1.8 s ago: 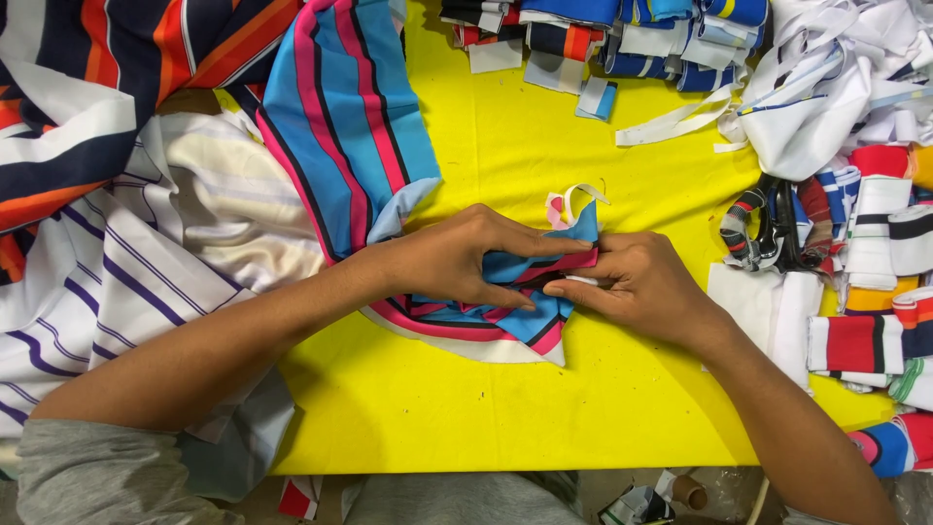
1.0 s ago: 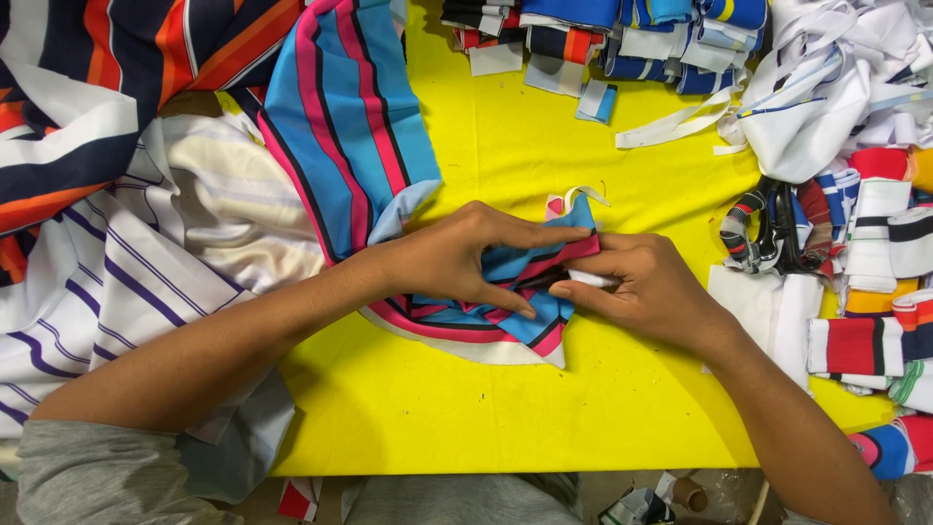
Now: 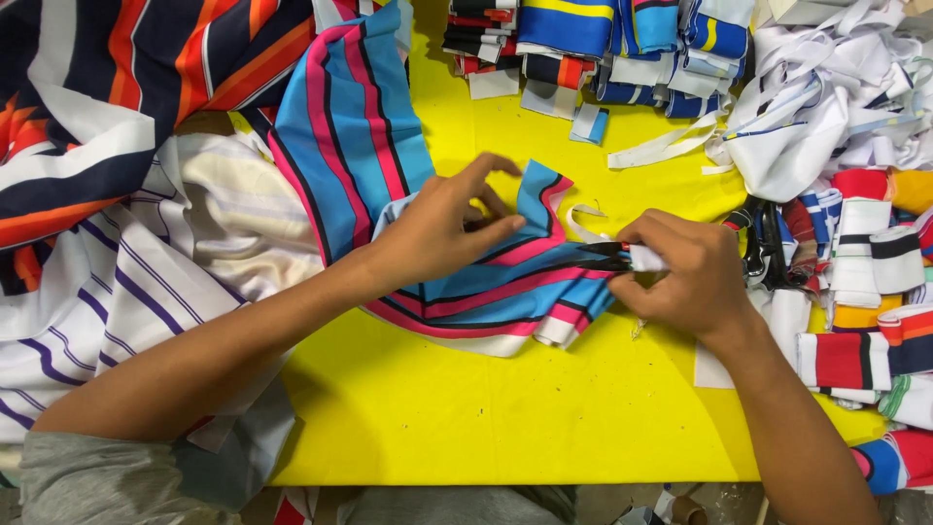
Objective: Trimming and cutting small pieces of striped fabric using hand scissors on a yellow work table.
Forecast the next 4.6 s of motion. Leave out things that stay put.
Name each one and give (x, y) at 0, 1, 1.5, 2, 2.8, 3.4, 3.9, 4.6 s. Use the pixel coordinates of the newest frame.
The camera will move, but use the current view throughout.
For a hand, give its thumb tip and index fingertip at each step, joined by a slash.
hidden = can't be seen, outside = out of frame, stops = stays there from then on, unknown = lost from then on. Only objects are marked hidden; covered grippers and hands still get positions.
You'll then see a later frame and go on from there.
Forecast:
blue and pink striped fabric: (430, 289) (422, 236) (434, 244) (433, 248) (443, 320) (464, 301) stops
thread snips with white-wrapped handle: (630, 257) (633, 264) (642, 266) (651, 262) (632, 254) (604, 263) (621, 238) (635, 241)
left hand: (518, 224)/(521, 173) (560, 273)/(551, 199) (558, 299)/(554, 259) (566, 296)/(591, 255) (535, 234)/(563, 196) (511, 224)/(526, 242) (501, 202)/(527, 234) (488, 247)/(556, 180)
right hand: (603, 262)/(620, 248) (609, 277)/(604, 273) (613, 290)/(607, 283) (623, 270)/(612, 271) (594, 239)/(593, 253) (587, 269)/(597, 250) (603, 246)/(610, 223) (610, 247)/(595, 240)

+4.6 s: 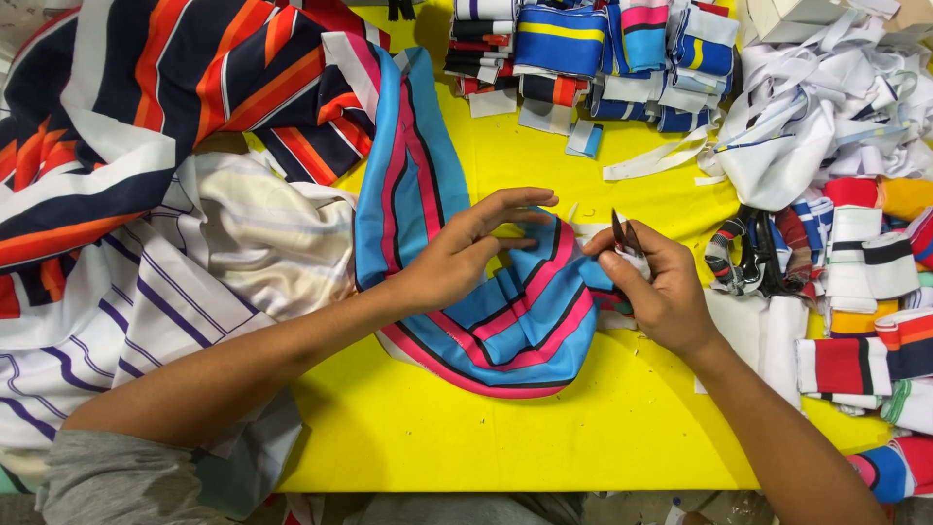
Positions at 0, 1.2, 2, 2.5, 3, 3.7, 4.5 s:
blue and pink striped fabric: (466, 309) (468, 335) (472, 319) (473, 314) (474, 318) (477, 319) (481, 330)
thread snips with white-wrapped handle: (628, 248) (620, 248) (628, 261) (598, 252) (649, 239) (593, 275) (606, 245)
left hand: (486, 256)/(551, 191) (532, 250)/(543, 237) (509, 259)/(557, 185) (506, 243)/(528, 171) (519, 242)/(549, 221) (519, 251)/(544, 240) (518, 265)/(538, 257)
right hand: (604, 254)/(590, 248) (603, 250)/(604, 229) (599, 260)/(595, 242) (597, 255)/(582, 237) (636, 232)/(623, 216) (595, 274)/(587, 292) (605, 250)/(604, 246)

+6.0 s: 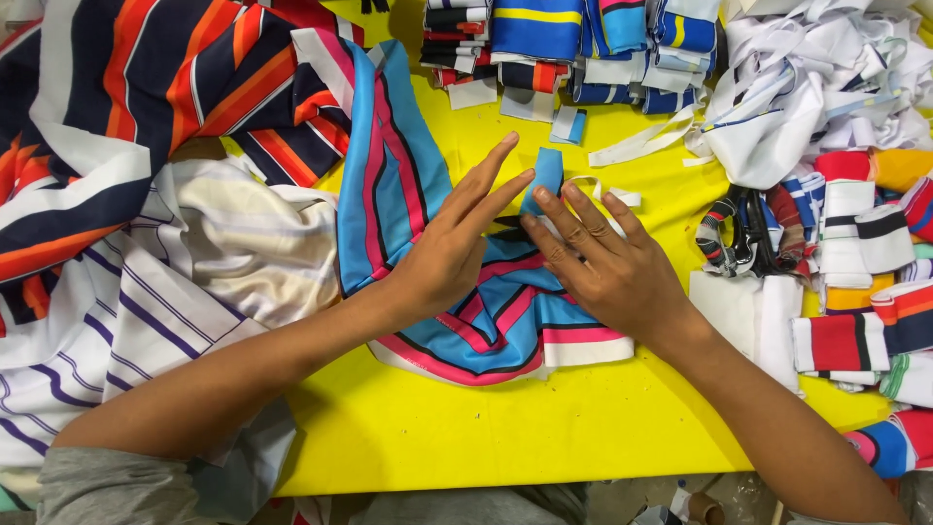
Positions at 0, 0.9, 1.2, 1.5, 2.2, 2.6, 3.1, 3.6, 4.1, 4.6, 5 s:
thread snips with white-wrapped handle: (513, 229) (513, 229) (513, 229) (513, 229) (513, 229) (513, 229) (513, 229) (513, 229) (614, 224) (590, 237) (594, 237)
left hand: (476, 220)/(536, 170) (397, 138)/(511, 143) (419, 144)/(516, 153) (532, 266)/(481, 283) (519, 237)/(551, 196) (518, 238)/(533, 174) (519, 254)/(518, 189) (513, 248)/(515, 206) (520, 259)/(496, 248) (536, 261)/(538, 214) (533, 284)/(536, 193)
right hand: (545, 260)/(524, 220) (628, 198)/(555, 176) (594, 226)/(556, 207) (621, 219)/(630, 258) (576, 256)/(562, 206) (540, 269)/(532, 205) (533, 272)/(526, 207) (563, 246)/(538, 214) (597, 223)/(620, 208) (582, 239)/(578, 218) (582, 251)/(583, 222)

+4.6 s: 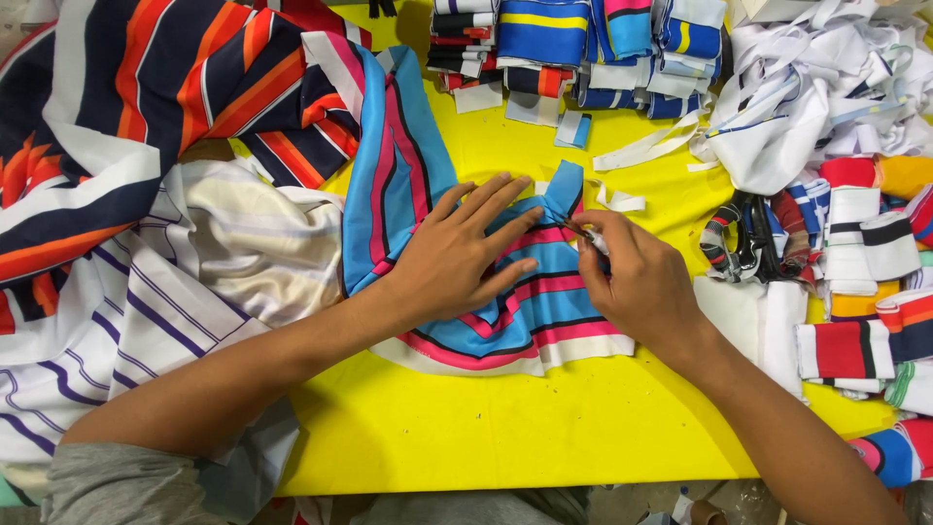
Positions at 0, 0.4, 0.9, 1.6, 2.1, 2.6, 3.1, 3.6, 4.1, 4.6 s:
blue and pink striped fabric: (474, 321) (472, 327) (466, 316) (457, 329) (461, 328) (461, 328) (464, 332) (463, 332) (464, 341) (464, 343)
thread snips with white-wrapped handle: (592, 239) (597, 237) (613, 205) (582, 256) (571, 273) (566, 265) (558, 242) (563, 244) (581, 224) (600, 208)
left hand: (538, 263)/(540, 216) (535, 286)/(538, 195) (512, 247)/(532, 197) (532, 298)/(541, 203) (526, 293)/(537, 197) (522, 299)/(540, 202) (536, 306)/(505, 261) (532, 308)/(498, 271) (532, 328)/(567, 265) (529, 328)/(566, 267)
right hand: (584, 241)/(581, 221) (584, 253)/(585, 224) (611, 224)/(603, 214) (590, 263)/(585, 251) (581, 272)/(573, 274) (589, 263)/(570, 258) (581, 240)/(567, 235) (582, 243)/(568, 241) (609, 223)/(587, 219) (632, 218)/(611, 218)

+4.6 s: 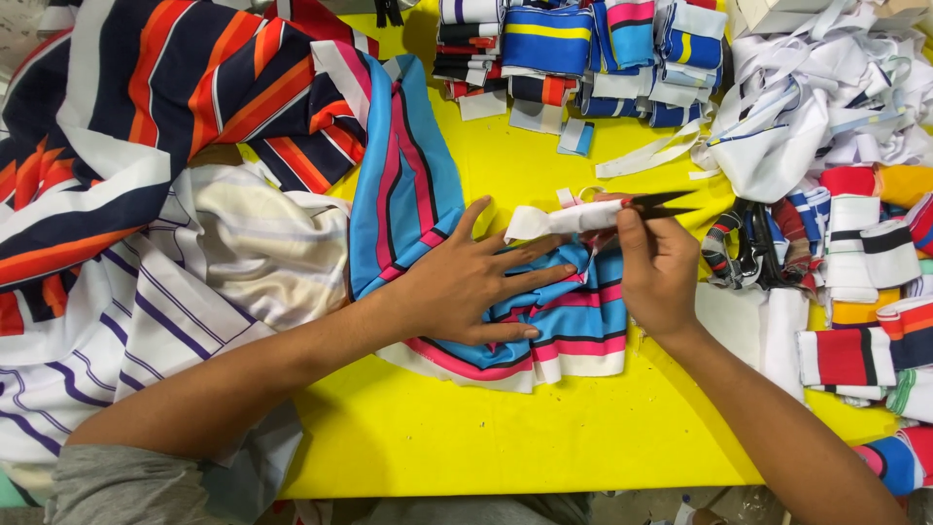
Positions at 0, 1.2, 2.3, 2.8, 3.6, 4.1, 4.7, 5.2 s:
blue and pink striped fabric: (469, 347) (474, 322) (465, 306) (461, 296) (456, 296) stops
thread snips with white-wrapped handle: (605, 214) (648, 215) (622, 230) (615, 237) (588, 269) (613, 261) (632, 241) (628, 301)
left hand: (533, 333)/(569, 273) (500, 270)/(532, 262) (501, 245)/(543, 235) (500, 208)/(522, 154) (511, 234)/(525, 163) (512, 253)/(528, 200) (527, 252)/(540, 209) (531, 244)/(542, 225)
right hand: (635, 224)/(614, 224) (681, 209)/(653, 194) (647, 223)/(622, 211) (639, 221)/(602, 235) (563, 272)/(563, 252) (591, 282)/(591, 295) (602, 258)/(593, 252) (612, 331)/(575, 304)

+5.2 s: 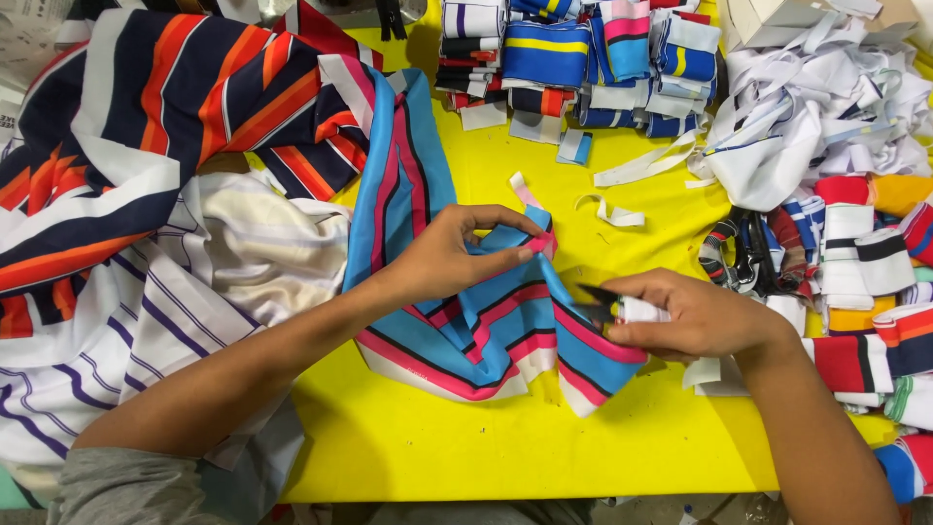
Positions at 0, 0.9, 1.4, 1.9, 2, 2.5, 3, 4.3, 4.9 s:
blue and pink striped fabric: (455, 303) (458, 304) (455, 309) (455, 314) (455, 314) (455, 314) (457, 318) (457, 329) (454, 337)
thread snips with white-wrapped handle: (627, 308) (591, 314) (578, 319) (577, 310) (582, 305) (607, 276) (607, 279) (596, 298) (588, 307)
left hand: (531, 251)/(542, 232) (508, 264)/(542, 216) (510, 278)/(552, 237) (530, 294)/(551, 263) (531, 291)/(549, 277) (516, 284)/(549, 238) (510, 305)/(557, 251) (520, 315)/(571, 263) (503, 324)/(560, 277)
right hand: (611, 337)/(575, 311) (560, 328)/(552, 311) (552, 331)/(551, 317) (554, 325)/(552, 318) (559, 322)/(560, 315) (594, 274)/(576, 268) (584, 283)/(574, 273) (559, 291)/(557, 303) (564, 309)/(564, 313)

